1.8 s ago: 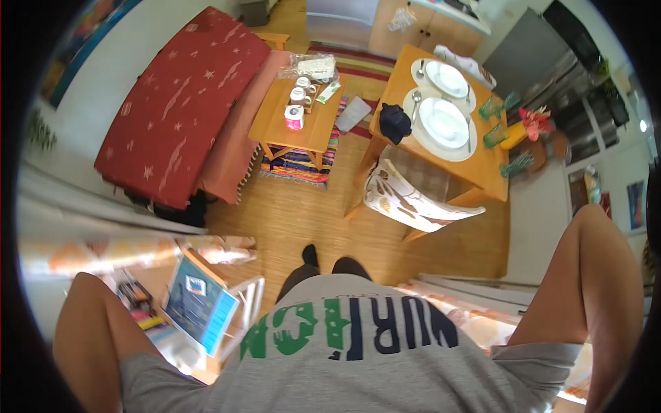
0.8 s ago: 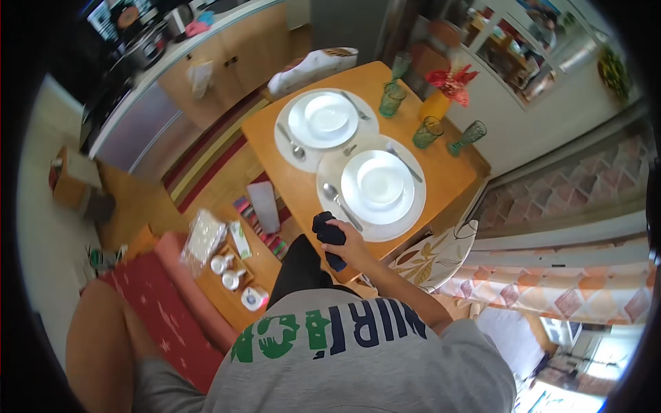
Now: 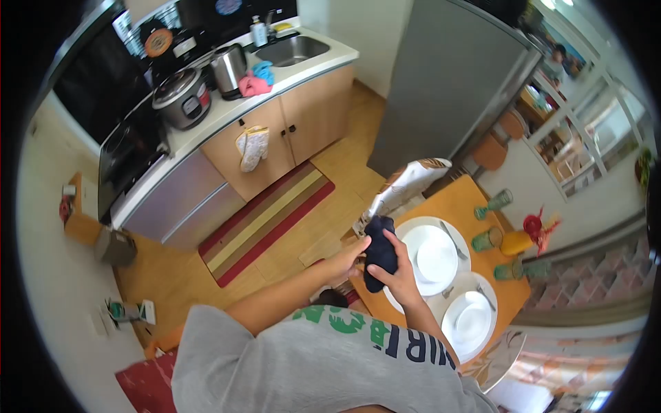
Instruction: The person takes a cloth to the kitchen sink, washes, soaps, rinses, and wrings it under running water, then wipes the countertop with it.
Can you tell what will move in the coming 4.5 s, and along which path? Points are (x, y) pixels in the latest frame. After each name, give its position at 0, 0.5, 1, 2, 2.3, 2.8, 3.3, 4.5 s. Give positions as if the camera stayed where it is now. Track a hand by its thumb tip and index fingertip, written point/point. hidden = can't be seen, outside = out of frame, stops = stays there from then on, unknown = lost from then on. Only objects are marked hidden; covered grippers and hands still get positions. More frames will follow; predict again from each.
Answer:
dark navy cloth: (379, 253) (298, 140) (280, 42) (282, 48) (285, 53) (286, 66) (281, 53) (281, 50)
left hand: (366, 236)/(377, 239) (289, 121)/(305, 127) (273, 39)/(278, 41) (284, 41)/(281, 38) (287, 44)/(283, 43) (281, 52)/(280, 54) (280, 43)/(280, 43) (281, 45)/(277, 42)
right hand: (371, 268)/(386, 235) (308, 143)/(311, 133) (296, 41)/(296, 38) (273, 33)/(275, 35) (273, 32)/(275, 35) (273, 32)/(276, 36) (279, 31)/(278, 33) (279, 41)/(277, 40)

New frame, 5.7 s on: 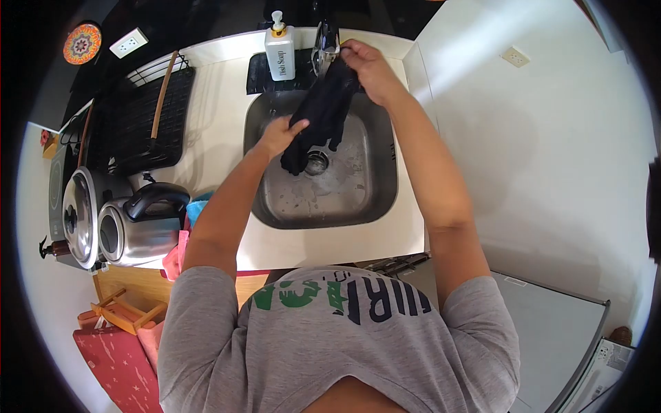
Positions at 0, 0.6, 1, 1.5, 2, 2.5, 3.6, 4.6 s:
dark navy cloth: (323, 112) (345, 86) (315, 139) (307, 116) (285, 123) (295, 128) (304, 123) (299, 148)
left hand: (307, 124)/(303, 121) (292, 139)/(289, 133) (320, 117)/(327, 98) (307, 59)/(303, 60) (280, 67)/(281, 56) (309, 74)/(297, 74) (316, 107)/(315, 104) (291, 122)/(304, 116)
right hand: (340, 54)/(334, 54) (375, 7)/(372, 16) (309, 101)/(315, 98) (315, 111)/(314, 120) (313, 102)/(312, 101) (311, 77)/(305, 85) (304, 83)/(307, 84) (284, 185)/(278, 173)

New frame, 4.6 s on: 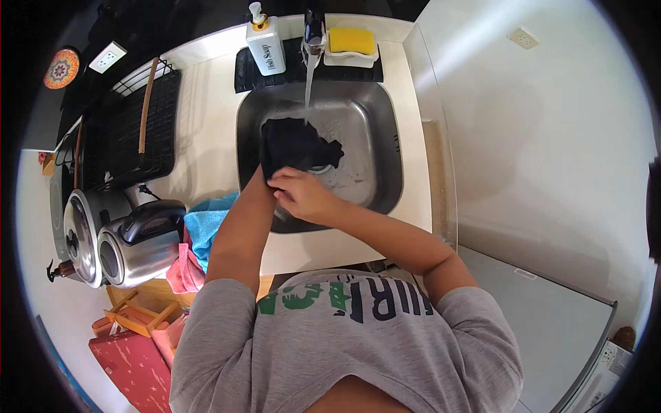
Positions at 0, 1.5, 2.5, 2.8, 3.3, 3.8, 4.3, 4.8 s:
dark navy cloth: (294, 148) (282, 154) (250, 129) (258, 182) (344, 188) (315, 200) (279, 144) (301, 130)
left hand: (284, 119)/(299, 111) (295, 125)/(305, 124) (254, 104)/(254, 104) (265, 161)/(265, 168) (349, 186)/(360, 180) (325, 199)/(325, 187) (295, 133)/(294, 129) (319, 114)/(323, 111)
right hand: (279, 191)/(271, 180) (282, 120)/(289, 118) (267, 119)/(260, 127) (253, 186)/(249, 184) (382, 178)/(382, 171) (336, 204)/(338, 199) (303, 113)/(302, 120) (311, 116)/(307, 116)

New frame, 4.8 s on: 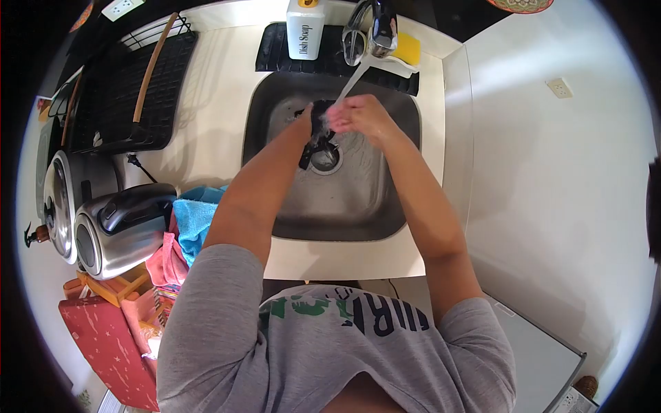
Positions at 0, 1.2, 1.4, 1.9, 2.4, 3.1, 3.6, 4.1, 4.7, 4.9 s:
dark navy cloth: (318, 126) (302, 138) (300, 139) (272, 188) (293, 186) (325, 188) (323, 192) (329, 191) (325, 184) (314, 181)
white dish soap pump bottle: (305, 29) (305, 29) (305, 27) (297, 69) (361, 184) (377, 179) (371, 181) (364, 183) (359, 179) (356, 167)
left hand: (341, 113)/(345, 111) (344, 127)/(350, 116) (327, 152)/(323, 144) (319, 195)/(308, 195) (326, 195)/(325, 193) (343, 168)/(346, 174) (337, 163)/(333, 188) (343, 166)/(339, 180) (338, 162)/(343, 165) (330, 168)/(332, 169)
right hand: (337, 117)/(333, 115) (298, 70)/(300, 47) outside (316, 49)/(311, 38) (368, 194)/(369, 185) (374, 153)/(372, 162) (372, 156)/(376, 169) (376, 150)/(379, 157) (363, 181)/(371, 172) (374, 174)/(376, 164)

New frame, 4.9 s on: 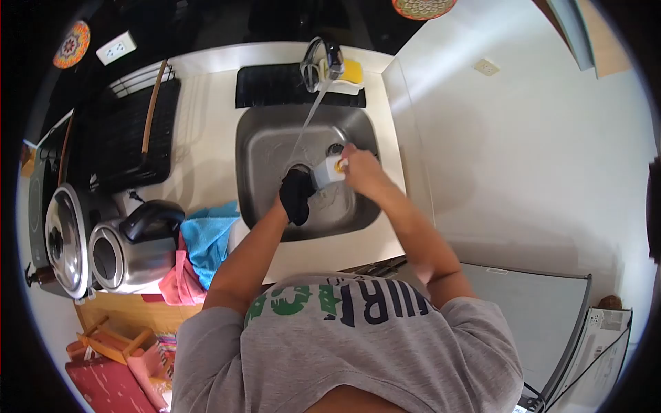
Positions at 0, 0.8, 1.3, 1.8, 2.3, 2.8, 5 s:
dark navy cloth: (296, 194) (282, 193) (281, 193) (282, 194) (281, 193) (300, 183) (301, 188)
white dish soap pump bottle: (329, 171) (289, 151) (273, 65) stops
left hand: (308, 180)/(310, 181) (287, 164)/(294, 168) (291, 179)/(294, 187) (284, 173)/(288, 184) (284, 166)/(293, 179) (290, 154)/(299, 161) (303, 157)/(314, 161)
right hand: (345, 169)/(345, 161) (298, 135)/(296, 129) (278, 36)/(282, 38) (276, 33)/(280, 33) (273, 71)/(272, 74) (326, 163)/(306, 159) (301, 163)/(302, 167)

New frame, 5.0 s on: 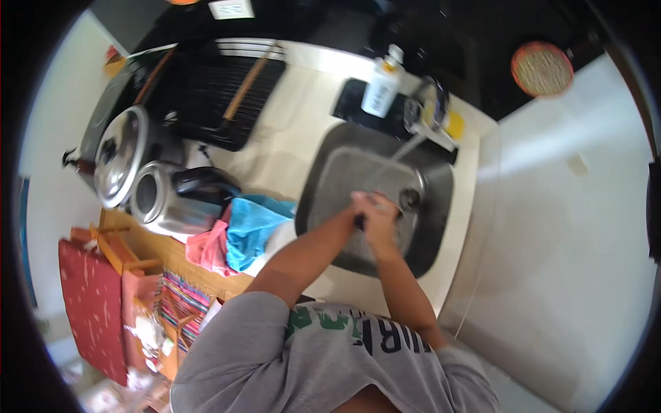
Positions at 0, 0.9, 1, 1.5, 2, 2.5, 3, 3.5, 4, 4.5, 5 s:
dark navy cloth: (362, 219) (402, 212) (389, 208) (395, 208) (401, 208) (381, 211) (364, 213) (353, 202) (376, 208) (370, 205) (367, 210)
left hand: (377, 190)/(385, 199) (377, 197)/(380, 193) (377, 189)/(384, 193) (379, 194)/(384, 206) (382, 199)/(385, 198) (371, 202)/(378, 206) (366, 225)/(368, 226) (355, 188)/(366, 190) (366, 196)/(373, 205) (346, 184)/(358, 191) (369, 188)/(377, 192)
right hand: (372, 198)/(371, 201) (445, 202)/(423, 191) (407, 201)/(395, 195) (368, 198)/(373, 202) (420, 195)/(414, 195) (368, 207)/(372, 206) (394, 174)/(373, 184) (364, 204)/(368, 201) (367, 198)/(365, 204) (381, 209)/(377, 195) (360, 180)/(365, 185)

